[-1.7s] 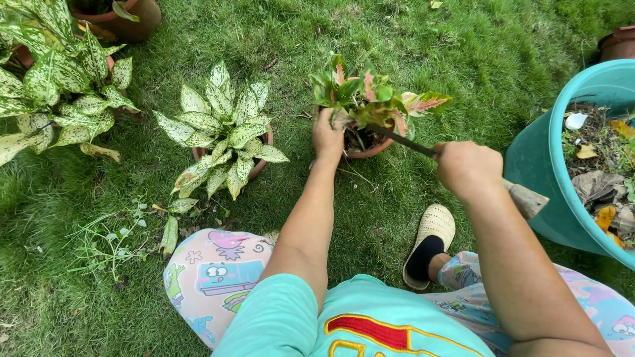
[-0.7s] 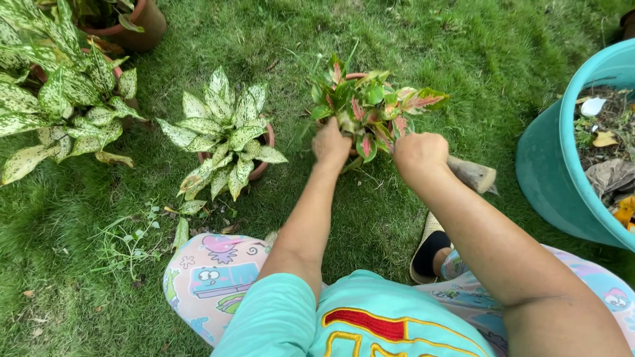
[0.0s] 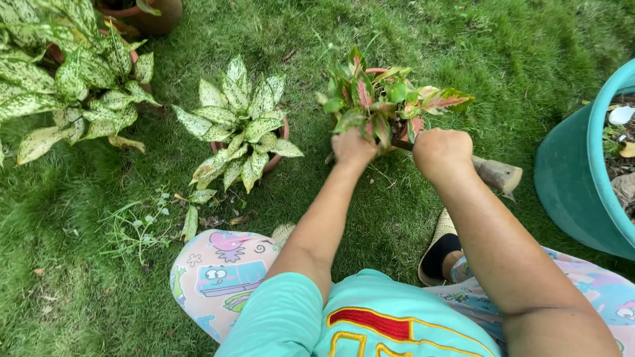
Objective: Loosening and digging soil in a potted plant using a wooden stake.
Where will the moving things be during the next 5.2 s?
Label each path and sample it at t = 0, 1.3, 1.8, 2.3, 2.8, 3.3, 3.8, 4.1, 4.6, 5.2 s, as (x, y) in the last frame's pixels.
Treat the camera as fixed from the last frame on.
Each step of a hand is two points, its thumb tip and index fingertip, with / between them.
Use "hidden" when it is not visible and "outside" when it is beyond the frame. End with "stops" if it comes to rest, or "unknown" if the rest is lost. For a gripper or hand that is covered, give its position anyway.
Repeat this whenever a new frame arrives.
wooden-handled digging tool: (476, 167) (458, 162) (481, 163) (456, 170) (455, 173) (454, 172) (455, 173) (455, 173) (454, 176) (450, 173)
left hand: (371, 144)/(367, 132) (340, 127)/(334, 120) (343, 131)/(329, 118) (333, 129)/(326, 123) (339, 126)/(332, 121) (364, 139)/(354, 116) (355, 131)/(348, 120) (333, 134)/(336, 125) (339, 133)/(332, 124) (329, 128)/(321, 116)
right hand: (429, 151)/(429, 156) (415, 152)/(416, 150) (431, 148)/(432, 154) (415, 155)/(415, 159) (416, 156)/(415, 161) (416, 155)/(416, 160) (416, 157)/(417, 162) stops

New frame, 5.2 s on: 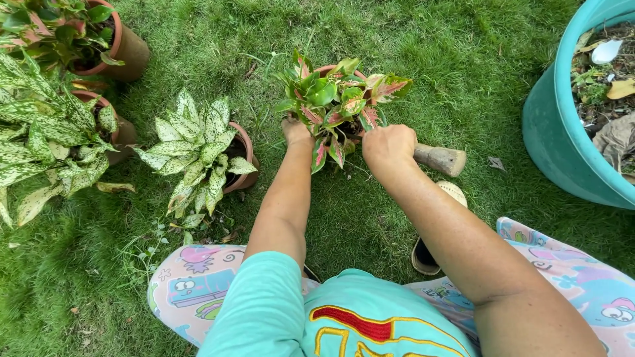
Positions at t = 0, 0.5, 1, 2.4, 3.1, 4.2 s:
left hand: (307, 127)/(297, 116) (310, 135)/(298, 127) (292, 116)/(294, 119) (328, 99)/(333, 85) (331, 118)/(334, 102) (293, 130)/(297, 122)

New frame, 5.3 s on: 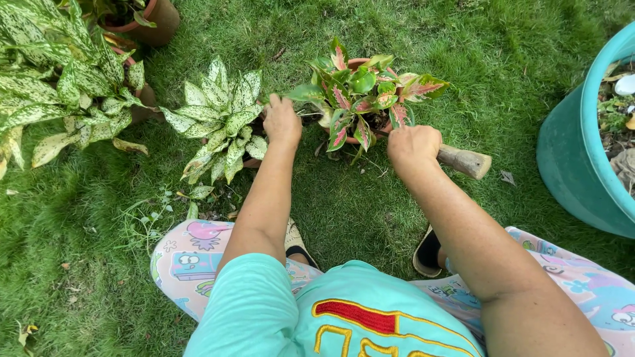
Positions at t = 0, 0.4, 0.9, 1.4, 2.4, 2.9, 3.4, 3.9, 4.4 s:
left hand: (295, 117)/(287, 105) (313, 116)/(309, 111) (336, 107)/(330, 108) (336, 129)/(337, 122) (338, 121)/(337, 122) (330, 114)/(326, 116) (336, 125)/(335, 123) (335, 116)/(333, 118) (336, 114)/(332, 114)

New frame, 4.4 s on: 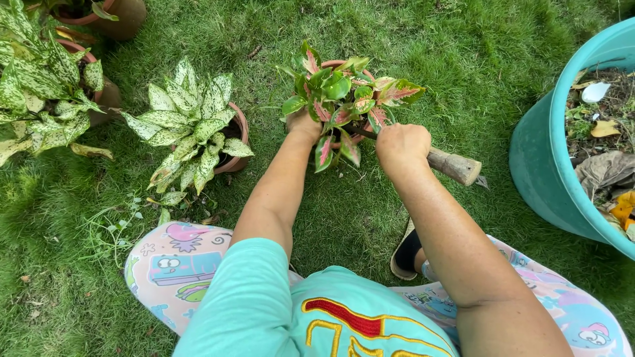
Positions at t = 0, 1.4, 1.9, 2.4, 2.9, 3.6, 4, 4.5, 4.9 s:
wooden-handled digging tool: (435, 158) (488, 159) (462, 162) (445, 162) (427, 171) (422, 168) (420, 175) (436, 161) (383, 142)
left hand: (320, 114)/(316, 115) (333, 133)/(326, 129) (338, 116)/(335, 100) (313, 138)/(315, 127) (304, 121)/(309, 111) (288, 149)/(289, 137) (313, 161)/(305, 147) (328, 132)/(325, 126) (314, 123)/(293, 109)
right hand: (394, 145)/(398, 147) (416, 148)/(433, 144) (409, 145)/(417, 148) (399, 146)/(400, 150) (384, 150)/(387, 155) (382, 158)/(385, 157) (381, 161)/(384, 158) (391, 149)/(400, 151) (393, 144)/(391, 134)

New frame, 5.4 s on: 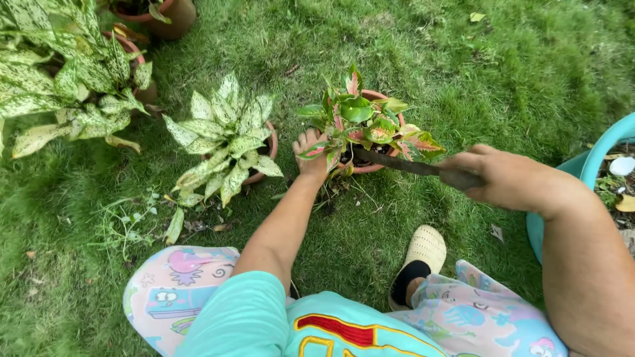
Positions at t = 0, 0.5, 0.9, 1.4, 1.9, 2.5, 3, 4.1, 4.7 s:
wooden-handled digging tool: (442, 173) (435, 157) (472, 160) (463, 168) (479, 173) (489, 170) (475, 174) (481, 168) (479, 169)
potted plant with pink and green leaves: (361, 127) (373, 134) stops
left hand: (339, 151)/(325, 139) (323, 117)/(320, 116) (316, 168)/(311, 164) (378, 154)/(375, 148) (367, 158)/(357, 146) (379, 157)/(375, 153) (372, 147)/(377, 148) (376, 154)/(376, 151) (409, 158)/(397, 145)
right hand: (464, 198)/(439, 165) (454, 137)/(452, 122) (496, 155)/(494, 134) (473, 158)/(483, 149) (488, 197)/(516, 120) (463, 186)/(461, 165) (460, 195)/(457, 169) (456, 183)/(461, 162) (457, 183)/(462, 162)

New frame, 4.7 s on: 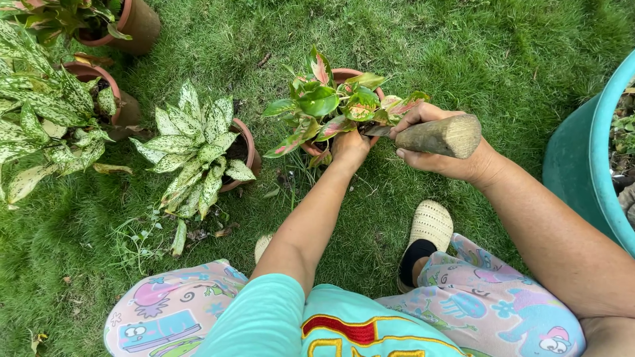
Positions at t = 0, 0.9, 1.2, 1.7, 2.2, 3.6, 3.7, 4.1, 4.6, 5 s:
wooden-handled digging tool: (422, 136) (417, 137) (417, 139) (418, 138) (415, 138) (405, 150) (403, 148) (397, 146) (405, 144) (403, 141)
left hand: (375, 129)/(363, 117) (356, 130)/(357, 122) (356, 123)/(354, 119) (337, 144)/(334, 132) (346, 132)/(341, 121) (336, 139)/(351, 128) (335, 141)/(349, 131) (333, 142)/(350, 130) (329, 147)/(349, 131) (326, 134)/(352, 122)
right hand: (401, 156)/(402, 131) (397, 157)/(396, 134) (396, 159)/(396, 135) (396, 159)/(394, 136) (394, 158)/(394, 135) (390, 173)/(385, 150) (388, 173)/(382, 149) (383, 170)/(380, 145) (390, 167)/(385, 141) (387, 163)/(386, 139)

